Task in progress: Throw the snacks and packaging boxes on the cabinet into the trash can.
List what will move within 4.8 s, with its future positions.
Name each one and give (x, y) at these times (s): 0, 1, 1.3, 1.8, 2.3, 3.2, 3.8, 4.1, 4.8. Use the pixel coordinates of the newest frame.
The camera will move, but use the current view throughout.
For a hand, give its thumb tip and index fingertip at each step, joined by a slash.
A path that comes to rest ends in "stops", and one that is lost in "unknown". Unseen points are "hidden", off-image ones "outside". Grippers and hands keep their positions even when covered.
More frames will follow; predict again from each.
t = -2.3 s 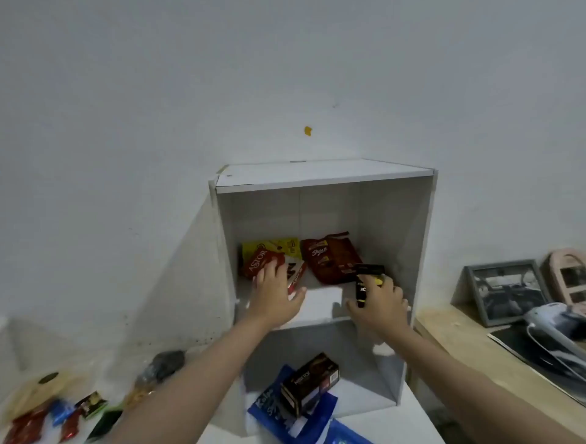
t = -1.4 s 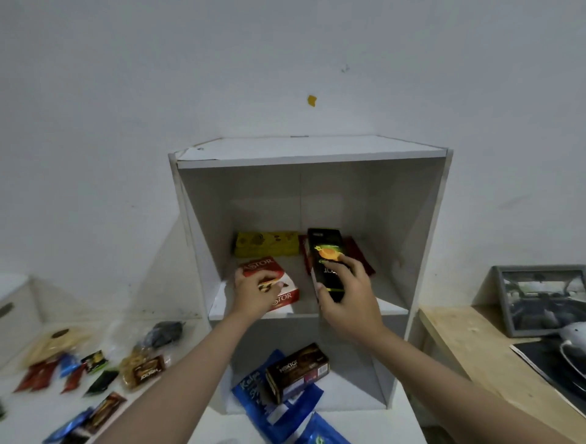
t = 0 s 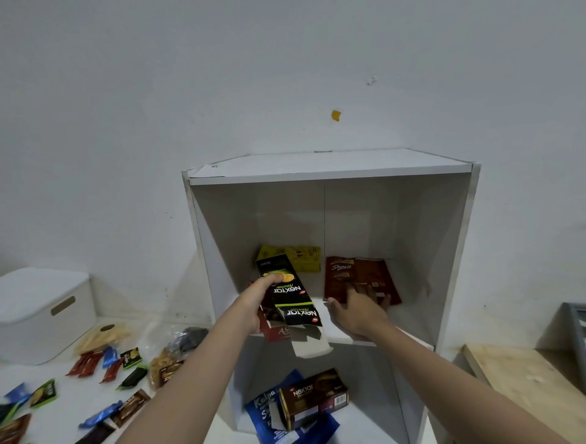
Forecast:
red Astor snack box: (272, 324) (231, 319) (234, 321) (233, 324) (218, 328) outside hidden hidden hidden
black and green Nextar box: (287, 293) (264, 307) (265, 305) (265, 307) (256, 322) (187, 427) outside hidden hidden
red Share It snack pouch: (361, 279) (354, 279) (354, 279) (360, 280) (386, 303) (314, 410) outside hidden outside
yellow snack box: (293, 257) (293, 257) (284, 255) (293, 271) (308, 294) (257, 331) outside hidden outside
left hand: (290, 280)/(287, 293) (262, 290)/(261, 297) (263, 289)/(263, 297) (263, 290)/(262, 298) (257, 307)/(256, 307) (178, 409)/(190, 394) outside unknown
right hand: (331, 297)/(346, 286) (287, 287)/(303, 258) (294, 282)/(310, 252) (286, 287)/(302, 263) (306, 319)/(324, 284) (292, 386)/(297, 353) outside outside outside

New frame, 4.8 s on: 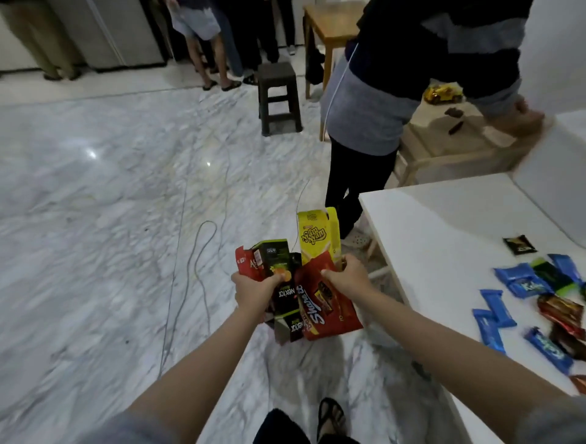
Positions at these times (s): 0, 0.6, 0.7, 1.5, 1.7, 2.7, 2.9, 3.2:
red Astor snack box: (249, 267) (249, 261) (256, 260) (285, 270) (283, 263) (348, 371) hidden hidden
black and green Nextar box: (282, 286) (274, 271) (277, 271) (295, 274) (292, 268) hidden hidden hidden
red Share It snack pouch: (323, 298) (300, 275) (301, 276) (305, 273) (301, 267) hidden hidden hidden
yellow snack box: (319, 234) (300, 232) (302, 235) (310, 261) (307, 256) (370, 356) hidden hidden
left hand: (286, 271)/(250, 273) (281, 262)/(249, 272) (285, 263)/(256, 269) (290, 273)/(272, 279) (293, 269)/(276, 274) outside outside outside
right hand: (321, 269)/(333, 265) (299, 257)/(310, 257) (300, 258)/(310, 257) (307, 272)/(318, 270) (303, 267)/(316, 265) outside outside unknown

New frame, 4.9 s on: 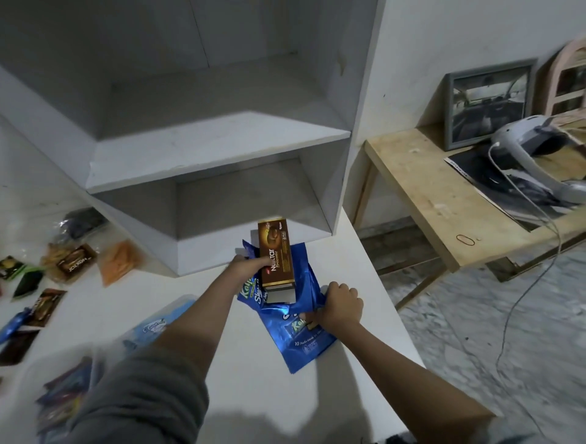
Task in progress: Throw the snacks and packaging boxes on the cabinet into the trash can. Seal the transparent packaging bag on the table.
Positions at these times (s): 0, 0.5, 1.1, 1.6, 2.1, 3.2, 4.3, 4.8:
brown Nextar box: (276, 255) (259, 264) outside outside hidden outside hidden hidden
torn blue Kalpa pouch: (279, 286) (262, 295) (53, 432) outside outside outside hidden hidden
blue Kalpa Share It pouch: (300, 325) (313, 324) (175, 354) outside outside outside outside hidden
left hand: (277, 262)/(262, 263) (263, 275)/(259, 274) (10, 415)/(13, 404) outside unknown
right hand: (302, 311)/(327, 295) (324, 311)/(333, 309) (214, 318)/(220, 308) outside outside outside outside outside

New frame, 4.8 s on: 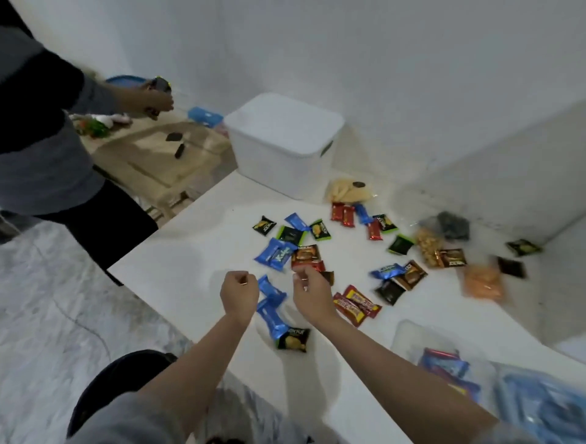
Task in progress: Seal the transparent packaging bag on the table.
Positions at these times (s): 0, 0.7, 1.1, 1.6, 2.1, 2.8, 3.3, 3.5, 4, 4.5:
clear bag of yellow snack sticks: (351, 190) (351, 190) (354, 192) (363, 195) (402, 219) (415, 245) (421, 244) (423, 245) (419, 242) (426, 247)
left hand: (248, 277)/(248, 275) (346, 207)/(338, 205) (351, 191)/(332, 190) (359, 203)/(339, 198) (408, 164)/(409, 166) (452, 182)/(452, 188) (459, 184)/(460, 189) (461, 186)/(460, 193) (448, 180)/(452, 189) (458, 193)/(461, 198)
right hand: (295, 273)/(291, 270) (387, 220)/(384, 220) (385, 203)/(387, 208) (403, 187)/(402, 188) (464, 195)/(456, 196) (468, 195)/(462, 200) (470, 194)/(470, 202) (471, 196)/(471, 204) (465, 192)/(464, 200) (467, 199)/(466, 205)

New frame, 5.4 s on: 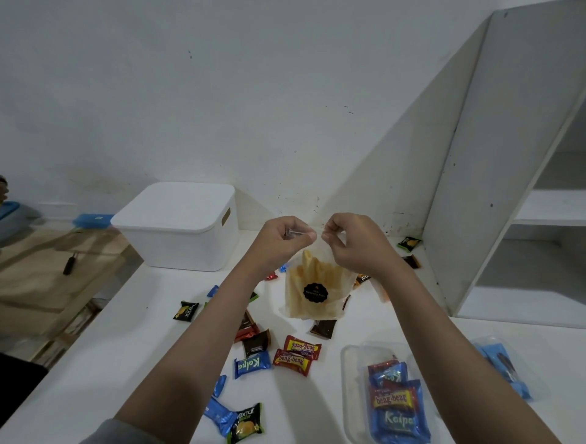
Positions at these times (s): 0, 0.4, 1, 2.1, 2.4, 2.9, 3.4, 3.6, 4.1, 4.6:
clear bag of yellow snack sticks: (316, 282) (308, 281) (307, 269) (315, 279) (316, 280) (315, 280) (314, 277) (302, 289) (309, 293) (307, 291)
left hand: (315, 233)/(315, 235) (309, 231)/(311, 232) (312, 229)/(312, 230) (320, 235)/(318, 240) (320, 235)/(318, 241) (316, 234)/(316, 239) (298, 239)/(303, 239) (305, 250)/(309, 245) (308, 253)/(307, 269) (308, 261)/(313, 273)
right hand: (324, 234)/(323, 238) (312, 230)/(318, 235) (318, 231)/(322, 232) (321, 239)/(330, 240) (321, 240)/(332, 242) (324, 240)/(340, 243) (336, 239)/(344, 242) (315, 259)/(317, 252) (304, 277)/(307, 276) (318, 275)/(315, 277)

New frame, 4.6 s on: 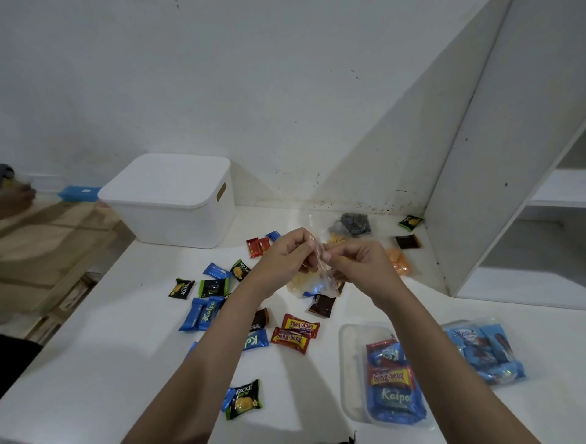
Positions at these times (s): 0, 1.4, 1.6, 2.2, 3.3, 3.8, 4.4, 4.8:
clear bag of yellow snack sticks: (311, 273) (288, 303) stops
clear bag of brown nuggets: (337, 238) (337, 238) (338, 243) (333, 228) (338, 255) (365, 250) (364, 254) (374, 258)
left hand: (312, 241)/(318, 254) (299, 251)/(292, 248) (324, 237)/(317, 241) (319, 212)/(325, 207) (346, 208)/(352, 211) (368, 206)/(376, 209) (370, 211)/(372, 213) (378, 211)/(381, 216)
right hand: (323, 256)/(320, 258) (333, 247)/(336, 244) (347, 230)/(348, 227) (339, 227)/(349, 218) (362, 213)/(362, 204) (384, 211)/(383, 213) (383, 214)/(384, 216) (391, 214)/(391, 218)

